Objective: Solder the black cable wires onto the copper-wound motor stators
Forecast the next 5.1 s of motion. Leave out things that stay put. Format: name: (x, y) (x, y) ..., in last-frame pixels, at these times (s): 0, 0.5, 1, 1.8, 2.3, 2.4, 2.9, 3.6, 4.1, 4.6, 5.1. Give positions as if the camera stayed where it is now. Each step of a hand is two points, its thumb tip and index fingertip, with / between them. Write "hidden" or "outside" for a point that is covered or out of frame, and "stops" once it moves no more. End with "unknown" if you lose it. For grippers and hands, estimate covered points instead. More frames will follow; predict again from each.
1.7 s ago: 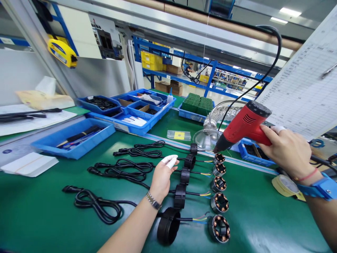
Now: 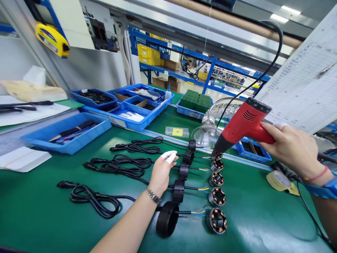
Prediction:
red heat gun: (244, 124) (246, 125) (245, 126) (245, 129) (243, 131) (243, 131) (245, 133) (249, 137) (247, 137) (246, 141) (247, 142)
left hand: (177, 154)/(177, 153) (177, 154)/(177, 153) (176, 153)/(176, 152) (176, 154)/(174, 150) (175, 153)/(171, 148) stops
right hand: (258, 140)/(264, 127) (260, 142)/(266, 127) (260, 143)/(266, 128) (263, 146)/(268, 130) (262, 149)/(266, 132) (262, 149)/(266, 132) (266, 151)/(269, 135) (274, 158)/(274, 140) (273, 156)/(273, 139) (272, 163)/(273, 144) (275, 163)/(275, 145)

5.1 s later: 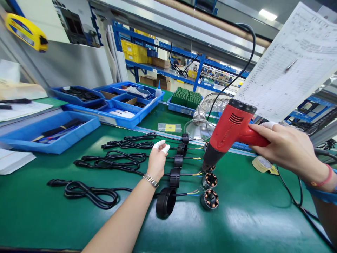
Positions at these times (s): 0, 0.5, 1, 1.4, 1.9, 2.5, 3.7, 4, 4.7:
red heat gun: (232, 128) (235, 129) (237, 132) (237, 133) (234, 130) (233, 138) (237, 141) (237, 140) (236, 144)
right hand: (254, 143)/(253, 128) (258, 145)/(257, 129) (262, 148)/(260, 131) (263, 150)/(260, 133) (256, 148)/(255, 131) (255, 156)/(257, 136) (260, 158)/(262, 138) (260, 159)/(262, 138) (262, 164)/(263, 142)

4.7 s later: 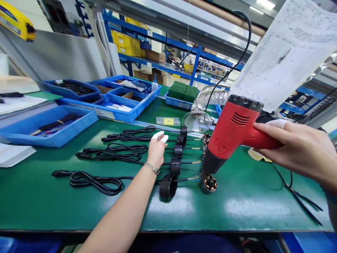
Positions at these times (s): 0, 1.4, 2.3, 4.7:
red heat gun: (233, 131) (233, 135) (230, 108) hidden
bunch of black cables with round housings: (130, 156) (130, 156) (130, 156) (136, 160)
left hand: (167, 137)/(165, 132) (168, 137)/(165, 133) (169, 136)/(166, 132) (118, 187)/(118, 168)
right hand: (256, 147)/(257, 127) (258, 148)/(258, 129) (241, 120)/(246, 108) (247, 146)/(244, 137)

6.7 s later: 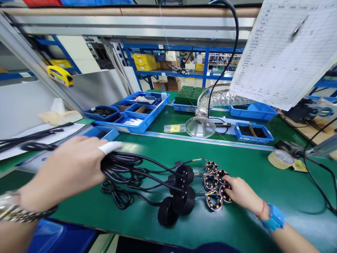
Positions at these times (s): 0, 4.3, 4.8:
bunch of copper-wound motor stators: (217, 186) hidden outside

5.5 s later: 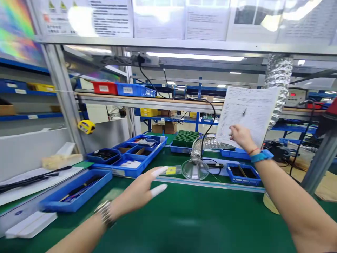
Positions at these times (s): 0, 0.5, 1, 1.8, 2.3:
printed paper forms: (246, 117) (245, 118) (179, 175) hidden hidden
left hand: (164, 186)/(169, 168) (226, 127)/(224, 125) (155, 182)/(158, 178) unknown
right hand: (228, 129)/(225, 130) (240, 117)/(239, 119) (225, 128)/(222, 130) unknown

